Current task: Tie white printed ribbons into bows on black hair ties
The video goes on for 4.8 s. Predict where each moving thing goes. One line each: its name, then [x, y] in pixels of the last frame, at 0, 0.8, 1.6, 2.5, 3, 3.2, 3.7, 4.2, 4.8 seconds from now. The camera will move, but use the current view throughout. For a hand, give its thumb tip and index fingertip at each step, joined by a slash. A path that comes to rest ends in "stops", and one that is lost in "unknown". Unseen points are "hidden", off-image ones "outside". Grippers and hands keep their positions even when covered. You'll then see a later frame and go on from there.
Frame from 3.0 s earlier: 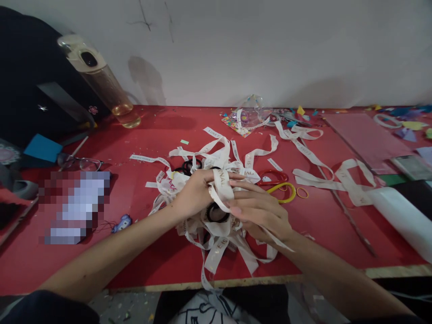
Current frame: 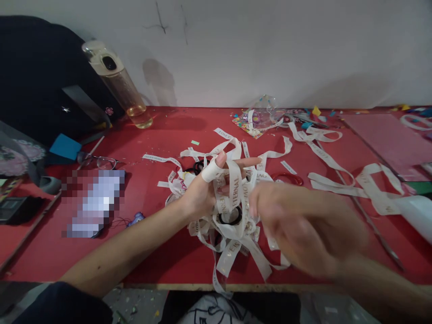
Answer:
white printed ribbon: [225, 173] [231, 180] [245, 185] [231, 181] [231, 184] [230, 186] [248, 185] [220, 167] [224, 178]
left hand: [224, 146]/[253, 159] [258, 182]/[260, 185] [232, 189]/[225, 195] [231, 174]/[228, 180] [239, 180]/[238, 178] [243, 181]/[240, 185] [241, 197]/[237, 197] [211, 134]/[248, 156] [224, 150]/[256, 167]

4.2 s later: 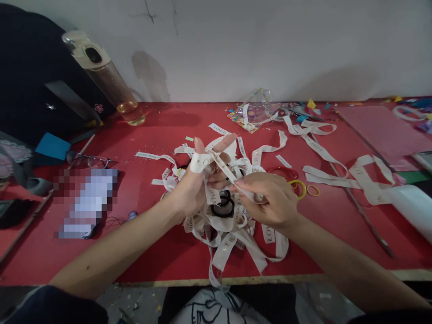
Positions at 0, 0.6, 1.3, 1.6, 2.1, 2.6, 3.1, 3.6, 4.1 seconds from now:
white printed ribbon: [213, 162] [217, 173] [220, 170] [216, 172] [214, 170] [216, 170] [217, 172] stops
left hand: [201, 128]/[241, 150] [216, 145]/[250, 161] [225, 144]/[247, 156] [228, 151]/[239, 166] [222, 151]/[231, 172] [229, 152]/[241, 165] [233, 157]/[242, 166] [224, 152]/[237, 171] [226, 155]/[240, 162]
right hand: [235, 190]/[233, 187] [233, 192]/[217, 184] [230, 176]/[227, 179] [225, 176]/[224, 174] [224, 180]/[222, 185] [226, 183]/[222, 187] [225, 178]/[221, 182] [229, 177]/[223, 177] [229, 175]/[223, 178]

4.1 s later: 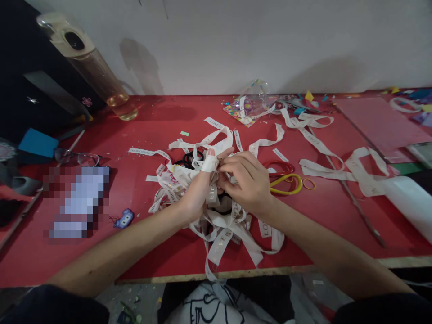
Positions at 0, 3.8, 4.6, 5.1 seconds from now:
white printed ribbon: [211, 168] [212, 176] [216, 182] [213, 179]

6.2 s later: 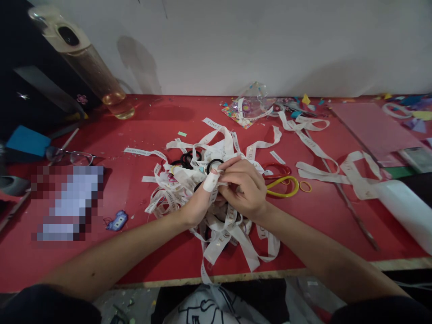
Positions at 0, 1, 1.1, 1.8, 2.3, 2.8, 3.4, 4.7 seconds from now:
white printed ribbon: [211, 184] [214, 180] [214, 180] [189, 159] [185, 155] [191, 161] [186, 158] [208, 159]
black hair tie: hidden hidden hidden hidden hidden [224, 170] [229, 160] [278, 125]
left hand: [223, 168]/[237, 170] [224, 165]/[233, 165] [224, 166]/[234, 165] [191, 138]/[207, 125] [186, 134]/[202, 119] [199, 142]/[226, 142] [195, 139]/[224, 138] [212, 144]/[201, 178]
right hand: [221, 178]/[219, 182] [227, 187]/[221, 185] [233, 191]/[222, 187] [218, 197]/[211, 198] [216, 179]/[212, 174] [218, 177]/[214, 180] [234, 170]/[224, 167] [276, 143]/[277, 124]

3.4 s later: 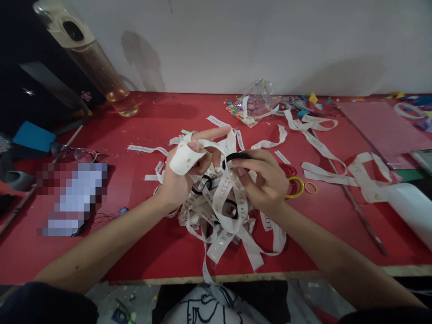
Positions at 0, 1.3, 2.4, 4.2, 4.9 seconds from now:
white printed ribbon: [191, 156] [213, 157] [218, 162] [219, 163] [220, 153]
black hair tie: [235, 159] [286, 123] [246, 177] [232, 177] [230, 173]
left hand: [202, 137]/[231, 136] [218, 142]/[206, 177] [229, 152]/[204, 180] unknown
right hand: [239, 170]/[229, 166] [283, 142]/[285, 123] [240, 165]/[243, 164] [232, 173]/[224, 162] [233, 168]/[226, 163]

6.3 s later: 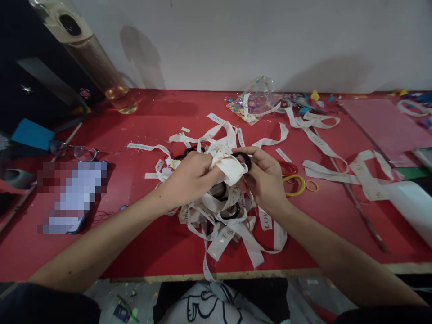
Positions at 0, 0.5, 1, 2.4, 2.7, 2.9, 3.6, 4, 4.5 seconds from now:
white printed ribbon: [228, 167] [229, 170] [222, 159] [211, 162] [217, 167] [219, 171] [214, 170] [213, 170] [212, 173]
black hair tie: [242, 163] [238, 163] [230, 159] [227, 156] [237, 154] [238, 155] [235, 158] [231, 160] [231, 159]
left hand: [222, 166]/[206, 176] [225, 169]/[206, 179] [223, 156]/[207, 169] [217, 141]/[231, 150] [236, 153]/[227, 176] [232, 155]/[225, 179] [224, 155]/[235, 169] [223, 157]/[233, 170] [225, 156]/[223, 180]
right hand: [237, 156]/[233, 152] [235, 157]/[241, 157] [233, 167]/[233, 149] [228, 196]/[218, 196] [230, 185]/[223, 183] [227, 187]/[220, 183] [225, 187]/[223, 192] [224, 193]/[224, 201] [222, 185]/[215, 185]

